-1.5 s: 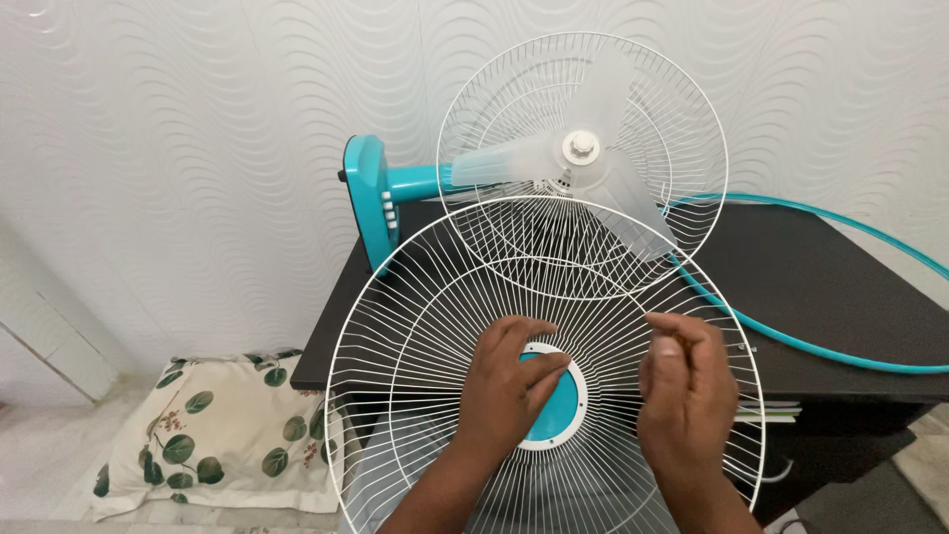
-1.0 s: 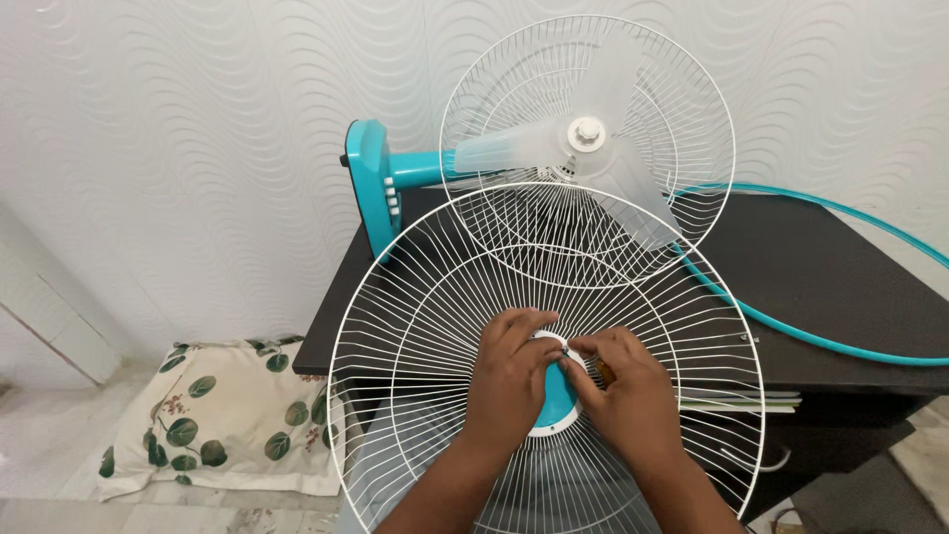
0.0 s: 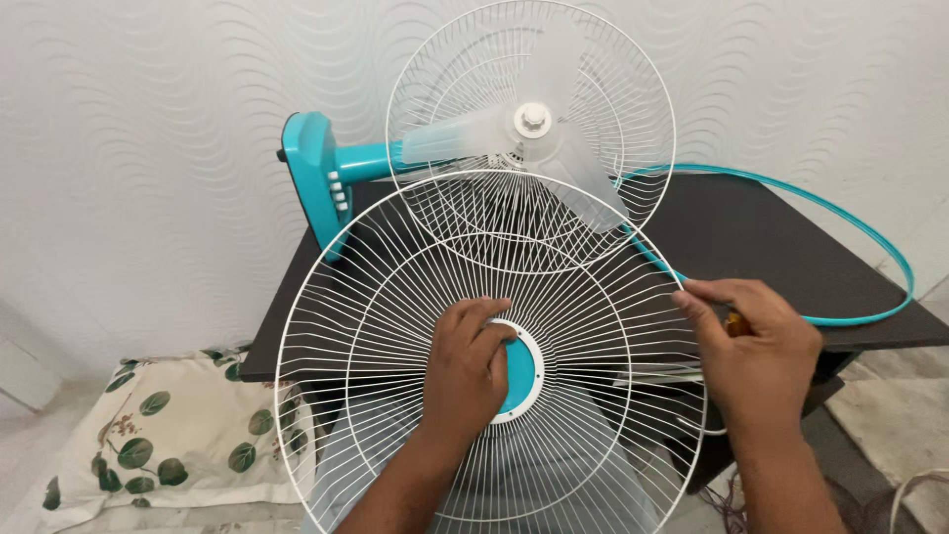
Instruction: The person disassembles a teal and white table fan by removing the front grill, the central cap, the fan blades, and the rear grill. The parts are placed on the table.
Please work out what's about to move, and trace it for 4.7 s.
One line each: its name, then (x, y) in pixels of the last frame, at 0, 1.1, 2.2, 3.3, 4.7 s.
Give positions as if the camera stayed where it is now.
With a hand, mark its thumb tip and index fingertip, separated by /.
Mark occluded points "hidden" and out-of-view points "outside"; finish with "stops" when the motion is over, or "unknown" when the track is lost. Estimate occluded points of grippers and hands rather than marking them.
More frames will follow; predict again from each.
white wire front grill with open centre ring: (495, 371) (491, 368) (477, 345) (486, 343) (475, 350)
round teal centre cap: (512, 374) (505, 368) (481, 345) (480, 343) (731, 335)
yellow screwdriver: (735, 322) (726, 318) hidden (565, 394) (688, 471)
left hand: (499, 342)/(511, 335) (498, 344)/(510, 338) (473, 306)/(458, 283) (462, 303)/(448, 274) (491, 324)/(470, 291)
right hand: (681, 297)/(693, 287) (692, 313)/(702, 306) (726, 331)/(679, 344) (688, 337)/(629, 343) (843, 327)/(688, 298)

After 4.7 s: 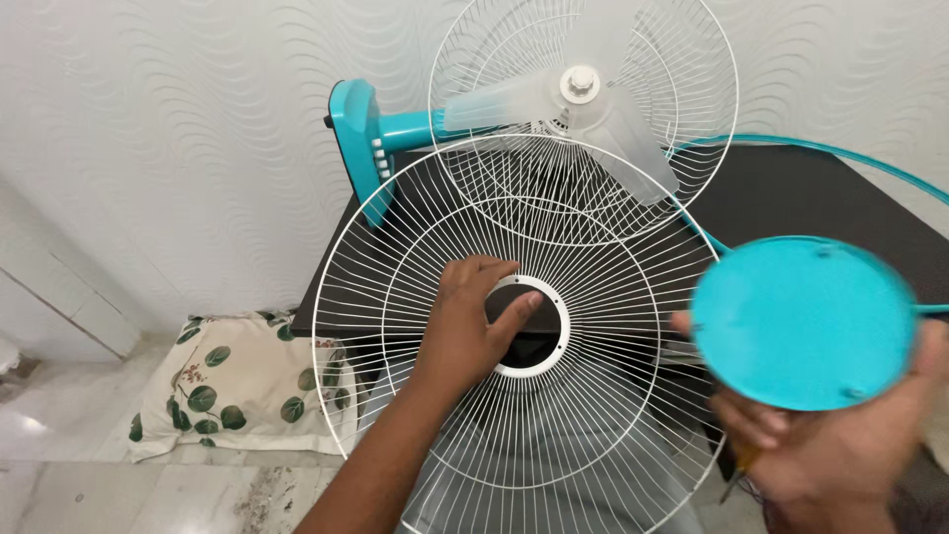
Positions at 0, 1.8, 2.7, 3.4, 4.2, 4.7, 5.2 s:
white wire front grill with open centre ring: (519, 326) outside (866, 206) (851, 201) stops
round teal centre cap: (802, 322) (609, 248) (574, 277) (496, 236) (497, 251) stops
yellow screwdriver: (743, 463) outside hidden hidden (566, 284) stops
left hand: (534, 301)/(513, 268) (569, 261)/(576, 215) (550, 296)/(538, 254) (475, 259)/(471, 238) (476, 267)/(482, 256) stops
right hand: (944, 317)/(754, 280) outside outside (619, 285)/(582, 246) (634, 282)/(640, 273) (758, 299)/(763, 274) (747, 295)/(737, 287)

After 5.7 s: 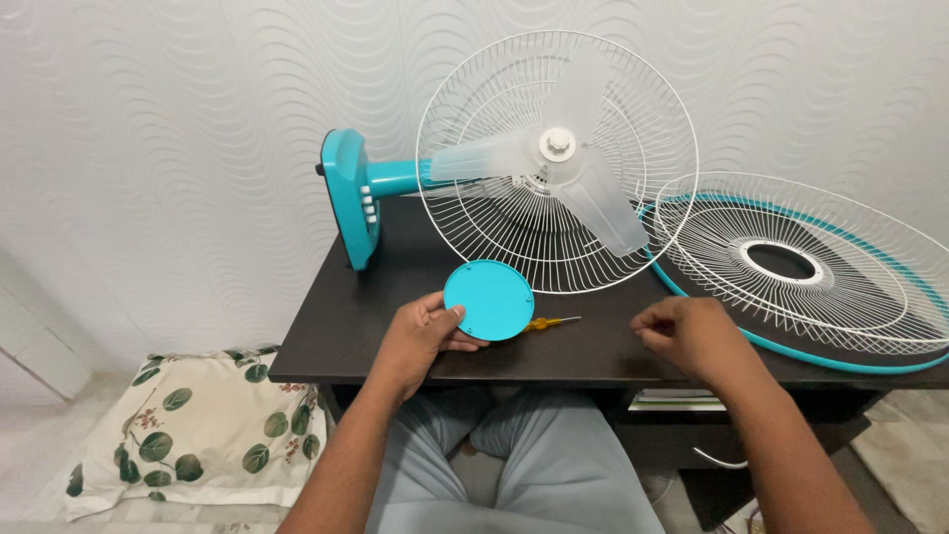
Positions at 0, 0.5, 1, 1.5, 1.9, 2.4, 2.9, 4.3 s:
round teal centre cap: (488, 300) (489, 314) (500, 315) (502, 314) (544, 297) (751, 235) (784, 273) (772, 305)
yellow screwdriver: (549, 322) (549, 322) (549, 322) (549, 322) (549, 322) (549, 322) (549, 322) (503, 352)
small silver screws: hidden hidden (511, 335) (511, 335) (556, 317) (759, 255) (789, 287) hidden
left hand: (463, 305)/(475, 298) (466, 307)/(483, 296) (467, 307)/(480, 296) (468, 305)/(483, 297) (462, 294)/(482, 306) (461, 305)/(460, 293) (459, 307)/(458, 298) (458, 325)/(460, 313)
right hand: (643, 334)/(639, 323) (507, 342)/(496, 334) (551, 297)/(550, 288) (548, 312)/(546, 305) (591, 297)/(588, 289) (810, 246)/(809, 244) (833, 283)/(833, 288) (497, 361)/(503, 343)

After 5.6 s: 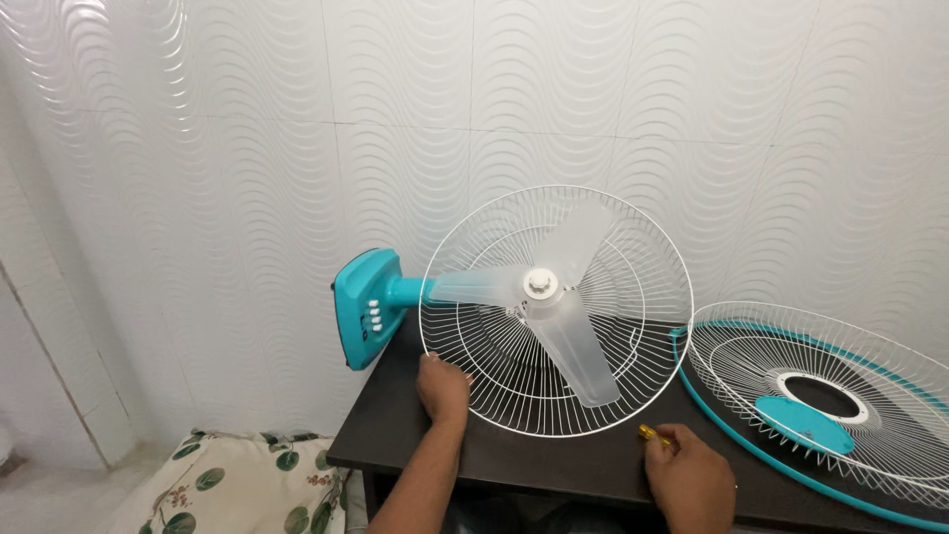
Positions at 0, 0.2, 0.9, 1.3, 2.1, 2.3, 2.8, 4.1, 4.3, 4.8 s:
teal table fan with rear grill: (512, 301) (498, 305) (522, 310) (537, 315) (547, 325) stops
translucent three-blade propeller: (541, 291) (523, 282) (563, 299) (580, 307) stops
white blade locking knob: (540, 282) (540, 282) (540, 282) (540, 282) (540, 282) (540, 282) (564, 308) (563, 312) (565, 310) (570, 304)
left hand: (438, 357)/(439, 354) (447, 366)/(436, 361) (455, 378)/(440, 358) (454, 371)/(450, 358) (472, 333)/(453, 331) (494, 341)/(447, 321) (533, 371)/(522, 366) (516, 321)/(536, 328) stops
right hand: (653, 439)/(662, 432) (658, 438)/(669, 426) (684, 405)/(683, 415) (691, 428)/(701, 422) (724, 425)/(762, 418) (678, 350)/(683, 345) (577, 318)/(586, 291) (576, 322)/(583, 297) (570, 323)/(591, 300) (567, 305)/(603, 307)

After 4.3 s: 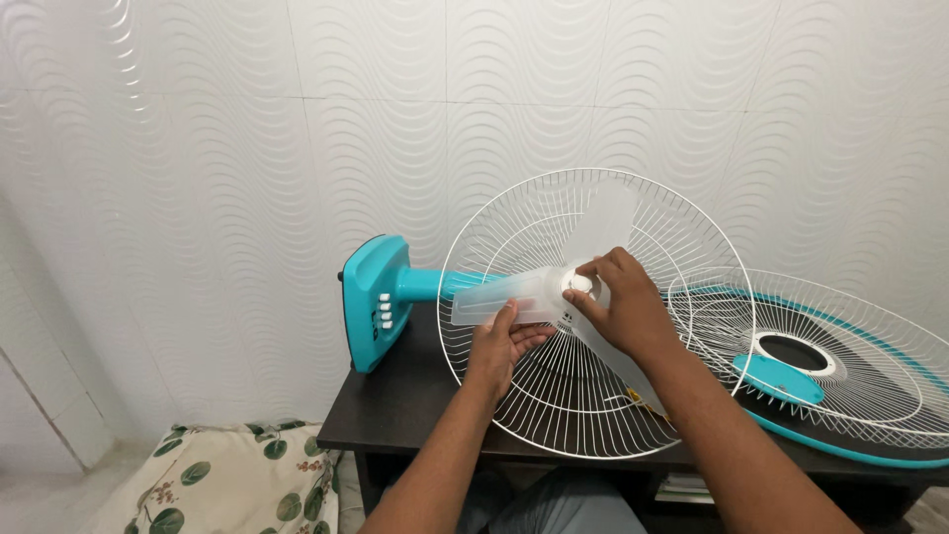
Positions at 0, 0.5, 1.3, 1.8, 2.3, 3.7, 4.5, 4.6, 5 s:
right hand: (564, 299)/(583, 275) (560, 281)/(595, 281) (563, 286)/(591, 267) (560, 287)/(589, 268) (560, 270)/(589, 288) (565, 296)/(566, 275) (570, 300)/(572, 272) (567, 298)/(571, 273) (555, 292)/(581, 272)

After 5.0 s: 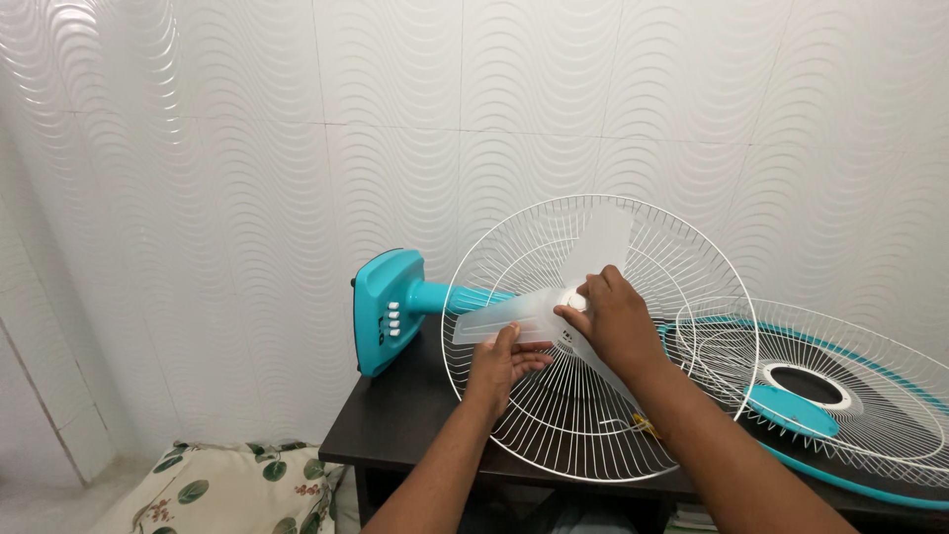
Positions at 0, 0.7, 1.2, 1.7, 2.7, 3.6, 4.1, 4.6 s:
right hand: (558, 313)/(584, 295) (567, 318)/(574, 294) (551, 332)/(584, 290) (562, 325)/(593, 298) (554, 348)/(585, 287) stops

